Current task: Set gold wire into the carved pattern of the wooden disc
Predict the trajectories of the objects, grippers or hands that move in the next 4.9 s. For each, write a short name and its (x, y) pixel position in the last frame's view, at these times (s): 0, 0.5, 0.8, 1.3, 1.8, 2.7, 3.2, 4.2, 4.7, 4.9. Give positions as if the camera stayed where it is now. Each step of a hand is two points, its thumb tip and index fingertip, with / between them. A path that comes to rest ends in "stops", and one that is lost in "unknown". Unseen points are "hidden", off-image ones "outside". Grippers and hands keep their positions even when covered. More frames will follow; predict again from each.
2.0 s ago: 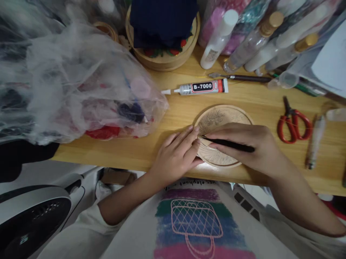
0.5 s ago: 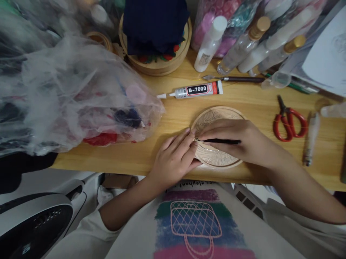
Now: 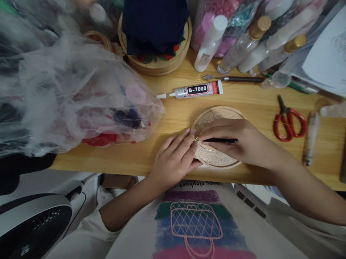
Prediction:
black tweezers: (218, 140) (218, 145) (218, 146) (216, 147) (246, 140) (265, 155) (218, 152) (215, 150) stops
right hand: (205, 143)/(197, 146) (204, 144)/(197, 144) (203, 144)/(198, 144) (201, 145)/(197, 145) (219, 141)/(219, 137) (235, 152)/(237, 145) (203, 149)/(201, 143) (201, 146)/(197, 144) (200, 143)/(195, 143) (200, 143)/(196, 144)

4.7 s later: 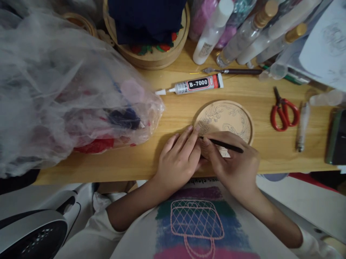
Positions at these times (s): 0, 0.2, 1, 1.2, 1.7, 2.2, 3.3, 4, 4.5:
black tweezers: (222, 144) (221, 144) (249, 144) (269, 152) (243, 157) (241, 158) (231, 160) (220, 151) (217, 156)
right hand: (207, 140)/(201, 140) (206, 140)/(202, 141) (226, 139)/(225, 136) (241, 144)/(241, 140) (232, 154)/(229, 151) (228, 153)/(227, 154) (223, 157)/(217, 154) (221, 148)/(213, 147) (218, 148)/(210, 152)

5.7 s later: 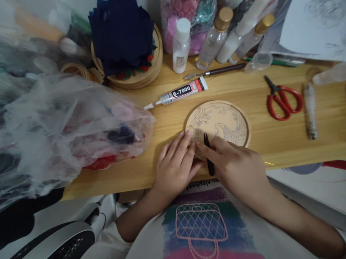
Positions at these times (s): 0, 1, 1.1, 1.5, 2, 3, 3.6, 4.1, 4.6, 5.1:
left hand: (204, 161)/(196, 145) (205, 162)/(196, 145) (205, 162)/(197, 145) (204, 161)/(196, 145) (203, 161)/(196, 144) (189, 160)/(192, 162) (197, 162)/(195, 146) (193, 159)/(193, 146) (193, 159)/(196, 146) (193, 158)/(196, 146)
right hand: (212, 148)/(200, 146) (215, 147)/(203, 144) (214, 147)/(203, 143) (215, 147)/(203, 144) (215, 146)/(203, 142) (216, 148)/(204, 145) (215, 147)/(202, 140) (215, 147)/(202, 136) (215, 149)/(201, 138) (215, 149)/(202, 141)

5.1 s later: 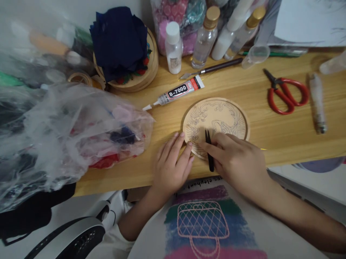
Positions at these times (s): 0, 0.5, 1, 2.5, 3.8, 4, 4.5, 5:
black tweezers: (210, 150) (210, 151) (209, 151) (213, 148) (231, 150) (224, 148) (221, 149) (222, 151)
right hand: (212, 146)/(200, 139) (212, 147)/(201, 144) (212, 146)/(202, 145) (209, 148)/(202, 143) (214, 148)/(209, 139) (211, 147)/(204, 139) (209, 147)/(198, 139) (211, 150)/(200, 143)

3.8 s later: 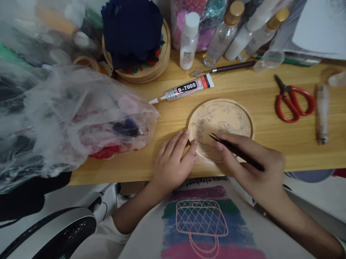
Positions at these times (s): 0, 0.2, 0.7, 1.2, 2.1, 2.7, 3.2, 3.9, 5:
black tweezers: (237, 152) (230, 149) (227, 150) (228, 152) (228, 149) (225, 149) (218, 151) (215, 154) (211, 154)
right hand: (219, 149)/(216, 139) (216, 148)/(210, 138) (213, 147)/(204, 138) (216, 150)/(206, 142) (215, 147)/(207, 139) (215, 149)/(209, 139) (209, 152)/(205, 145) (205, 151)/(201, 145) (203, 149)/(198, 147)

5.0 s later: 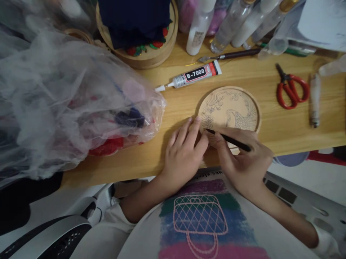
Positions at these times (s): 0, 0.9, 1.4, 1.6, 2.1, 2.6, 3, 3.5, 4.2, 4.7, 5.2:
black tweezers: (228, 140) (227, 138) (227, 140) (231, 142) (235, 142) (233, 140) (232, 140) (228, 141) (237, 145) (235, 142) (238, 136)
right hand: (218, 136)/(213, 134) (216, 134)/(213, 132) (216, 136)/(212, 133) (220, 138)/(215, 133) (225, 140)/(221, 137) (223, 138)/(219, 135) (221, 137)/(218, 134) (218, 137)/(213, 134) (223, 142)/(221, 136) (225, 142)/(221, 136) (230, 138)/(222, 135)

